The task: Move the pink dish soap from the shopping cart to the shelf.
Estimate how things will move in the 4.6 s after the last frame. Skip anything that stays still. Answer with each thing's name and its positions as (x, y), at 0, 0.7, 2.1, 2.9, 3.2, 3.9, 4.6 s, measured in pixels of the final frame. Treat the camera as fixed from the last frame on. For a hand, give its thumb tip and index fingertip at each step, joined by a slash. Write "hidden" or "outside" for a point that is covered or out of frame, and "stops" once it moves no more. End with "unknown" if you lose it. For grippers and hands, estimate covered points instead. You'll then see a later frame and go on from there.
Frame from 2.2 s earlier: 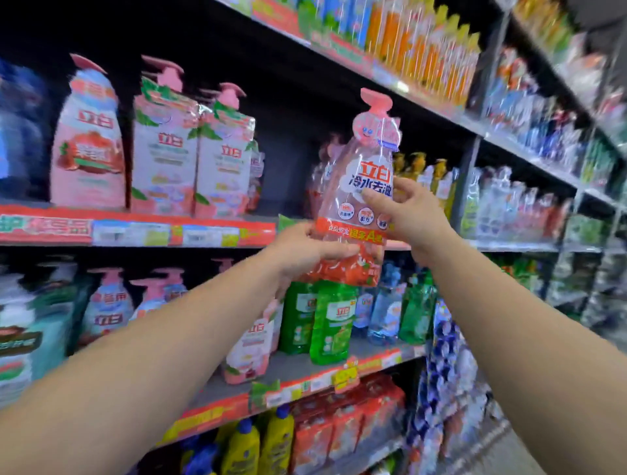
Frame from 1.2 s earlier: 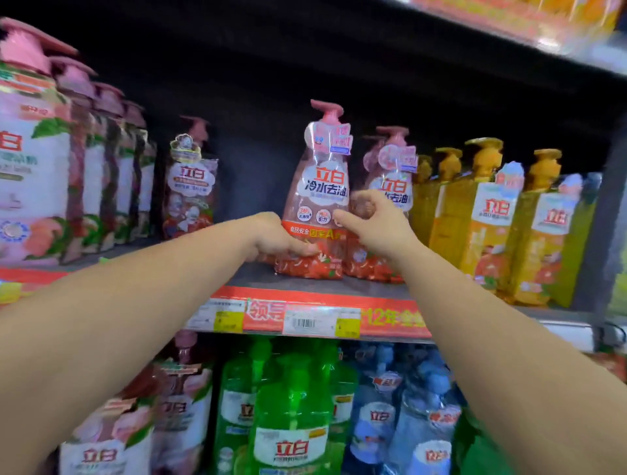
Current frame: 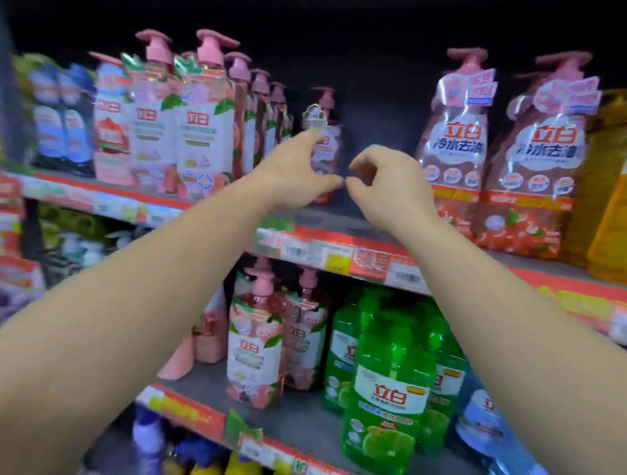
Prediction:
pink tapered dish soap pump bottle: hidden hidden outside outside outside outside (29, 243)
left hand: (344, 182)/(322, 139) outside outside outside outside outside (57, 380)/(116, 358)
right hand: (349, 178)/(349, 171) outside outside outside outside outside (91, 238)/(135, 185)

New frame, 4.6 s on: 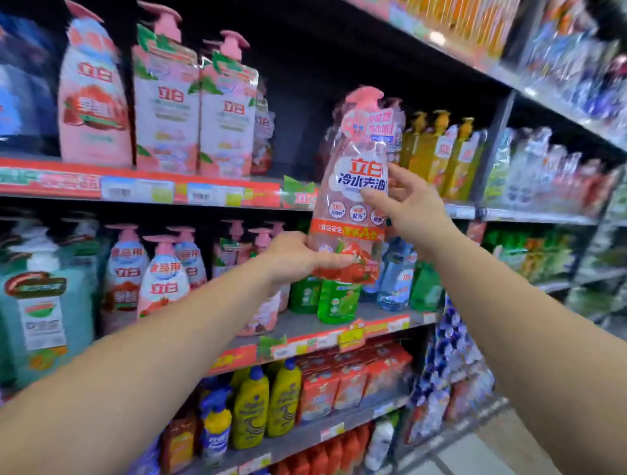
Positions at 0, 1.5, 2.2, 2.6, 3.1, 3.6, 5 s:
pink tapered dish soap pump bottle: (353, 199) (409, 152) (411, 151) hidden hidden hidden hidden
left hand: (353, 259)/(337, 257) (401, 191)/(388, 181) (392, 181)/(375, 168) (252, 209)/(219, 199) unknown
right hand: (364, 194)/(373, 171) (409, 158)/(423, 134) (405, 163)/(418, 141) (264, 188)/(259, 168) unknown

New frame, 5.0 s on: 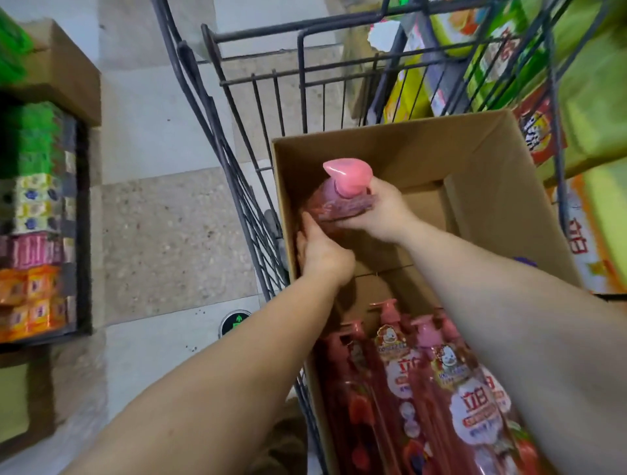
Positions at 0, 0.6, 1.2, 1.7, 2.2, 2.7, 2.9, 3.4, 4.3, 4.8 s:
pink tapered dish soap pump bottle: (338, 201) (508, 235) hidden hidden hidden hidden hidden hidden hidden hidden
left hand: (350, 246)/(300, 211) (440, 304)/(435, 257) unknown
right hand: (334, 228)/(344, 192) (487, 255)/(524, 196) unknown

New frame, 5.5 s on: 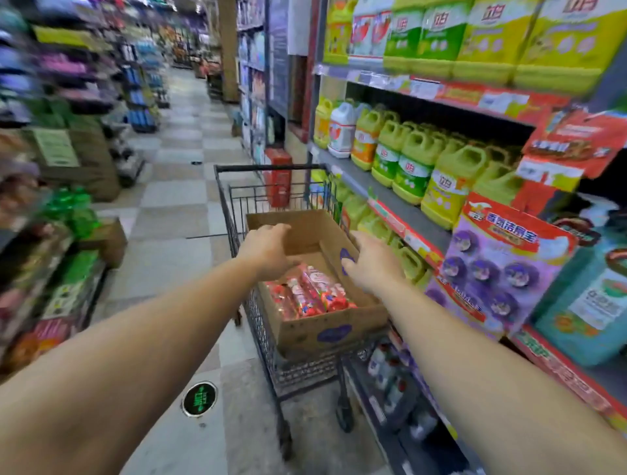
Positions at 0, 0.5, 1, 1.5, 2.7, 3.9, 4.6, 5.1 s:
pink dish soap pump bottle with cartoon tag: (323, 289) (323, 289) (319, 285) (322, 273) hidden hidden hidden hidden
left hand: (302, 260)/(287, 224) (316, 282)/(300, 267) (333, 293)/(310, 299) (329, 292)/(316, 284) outside unknown
right hand: (342, 256)/(351, 230) (338, 265)/(344, 254) (319, 282)/(323, 287) (319, 270)/(323, 275) unknown

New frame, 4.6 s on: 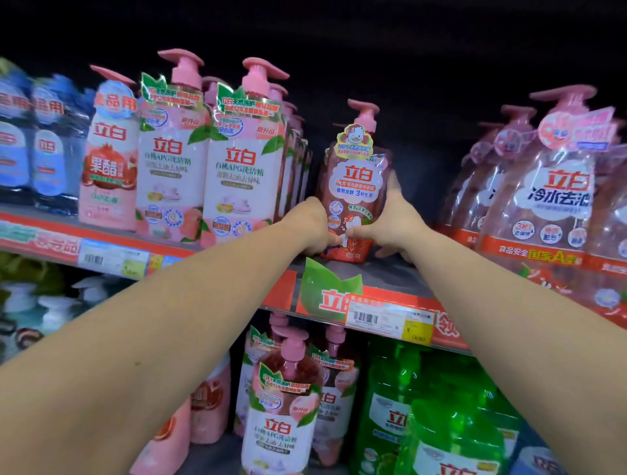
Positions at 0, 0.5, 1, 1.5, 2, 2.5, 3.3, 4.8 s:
pink dish soap pump bottle with cartoon tag: (354, 194) (343, 192) (341, 192) (338, 182) stops
left hand: (338, 236)/(319, 226) (309, 244)/(311, 239) (331, 249)/(318, 239) (226, 234)/(228, 223) unknown
right hand: (348, 232)/(392, 170) (335, 223)/(381, 172) (338, 225)/(375, 176) (255, 197)/(273, 152) unknown

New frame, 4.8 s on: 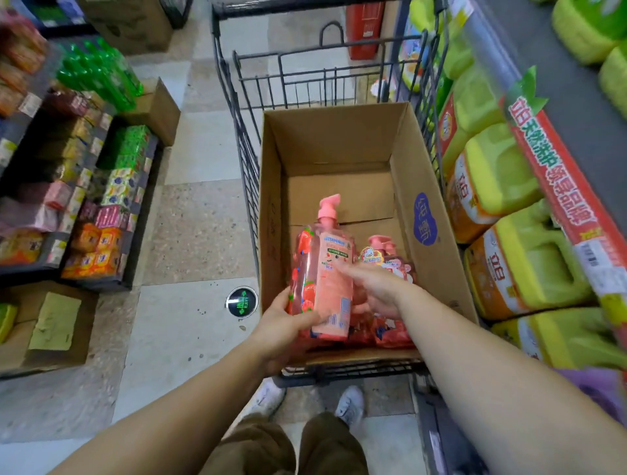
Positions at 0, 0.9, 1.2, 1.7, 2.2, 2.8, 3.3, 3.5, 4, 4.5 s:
left hand: (328, 319)/(316, 291) outside unknown

